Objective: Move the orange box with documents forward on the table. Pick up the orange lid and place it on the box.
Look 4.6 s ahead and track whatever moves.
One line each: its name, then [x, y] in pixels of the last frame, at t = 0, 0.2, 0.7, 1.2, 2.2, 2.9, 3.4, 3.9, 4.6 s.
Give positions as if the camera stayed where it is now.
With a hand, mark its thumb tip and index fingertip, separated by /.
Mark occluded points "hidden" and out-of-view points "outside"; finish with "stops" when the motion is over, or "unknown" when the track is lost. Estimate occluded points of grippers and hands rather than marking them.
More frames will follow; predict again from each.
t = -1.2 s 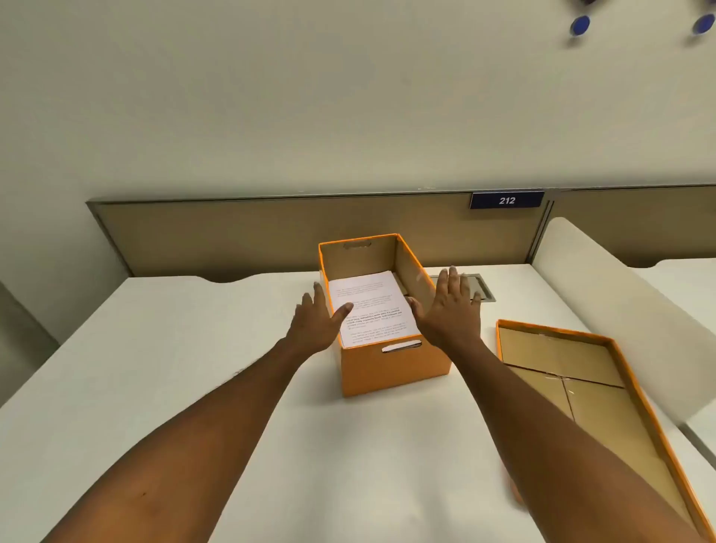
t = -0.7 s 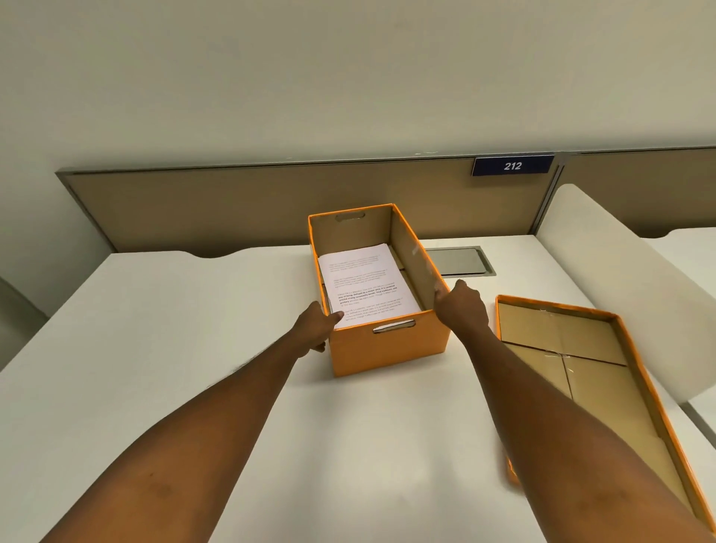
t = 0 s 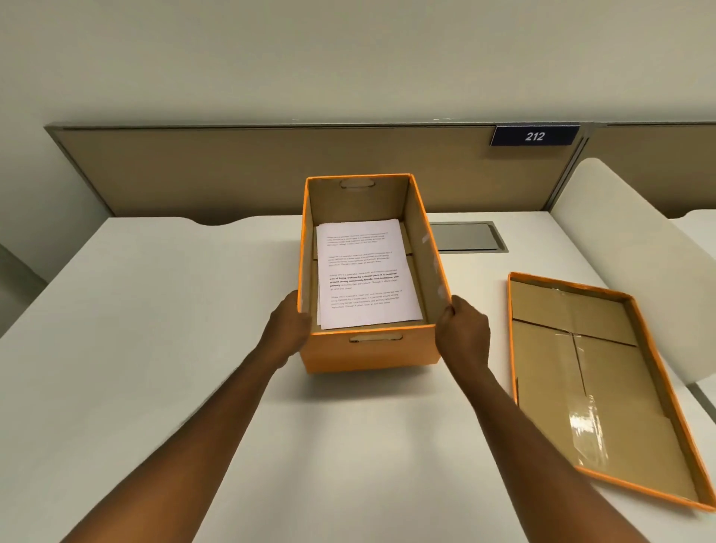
orange cardboard box: [367, 274] [353, 304] [337, 356] [339, 364] [332, 368] stops
orange box lid: [595, 381] [595, 381] [595, 381] [595, 381] [595, 381] [594, 378] [594, 370] [547, 196] [412, 251]
left hand: [304, 313]/[316, 299] [283, 351]/[289, 328] [254, 401]/[260, 375] [262, 415]/[260, 385] [263, 402]/[232, 392] [538, 407]/[518, 400] [497, 372]/[495, 397] [452, 312]/[454, 325] [327, 294]/[322, 296]
right hand: [457, 307]/[448, 322] [451, 348]/[439, 361] [441, 416]/[426, 421] [439, 420]/[426, 419] [492, 399]/[500, 397] [513, 403]/[531, 405] [534, 405]/[533, 389] [574, 308]/[590, 299] [530, 290]/[509, 317]

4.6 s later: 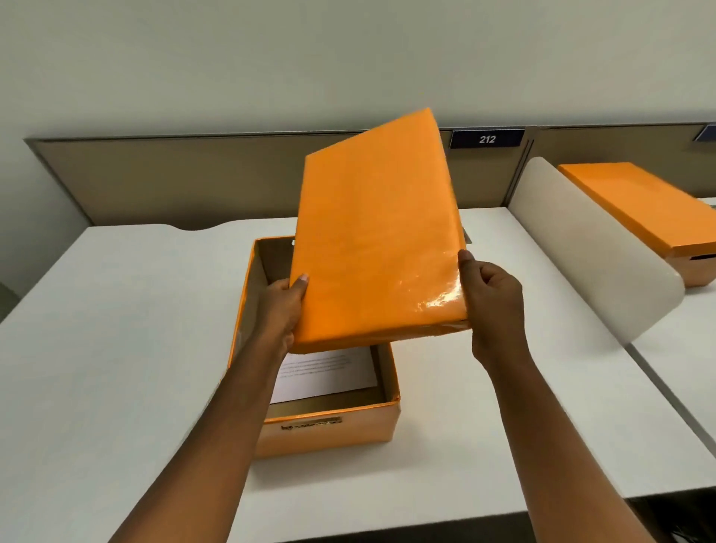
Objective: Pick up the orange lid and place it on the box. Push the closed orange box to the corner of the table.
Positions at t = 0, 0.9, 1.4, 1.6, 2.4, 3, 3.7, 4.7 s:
orange cardboard box: [319, 397] [319, 397] [319, 397] [319, 397] [319, 397] [316, 460] [44, 336] outside
orange box lid: [378, 235] [306, 317] [303, 322] [302, 322] [309, 330] [312, 332] [113, 247] [23, 212]
left hand: [304, 272]/[300, 277] [246, 342]/[228, 342] [241, 356]/[229, 349] [239, 359]/[228, 351] [214, 378]/[222, 379] [229, 411]/[234, 397] [49, 314]/[55, 307] outside
right hand: [468, 251]/[454, 275] [378, 344]/[384, 351] [372, 350]/[396, 326] [373, 352]/[393, 328] [381, 365]/[400, 333] [356, 435]/[401, 355] [186, 342]/[231, 280] [89, 288]/[133, 244]

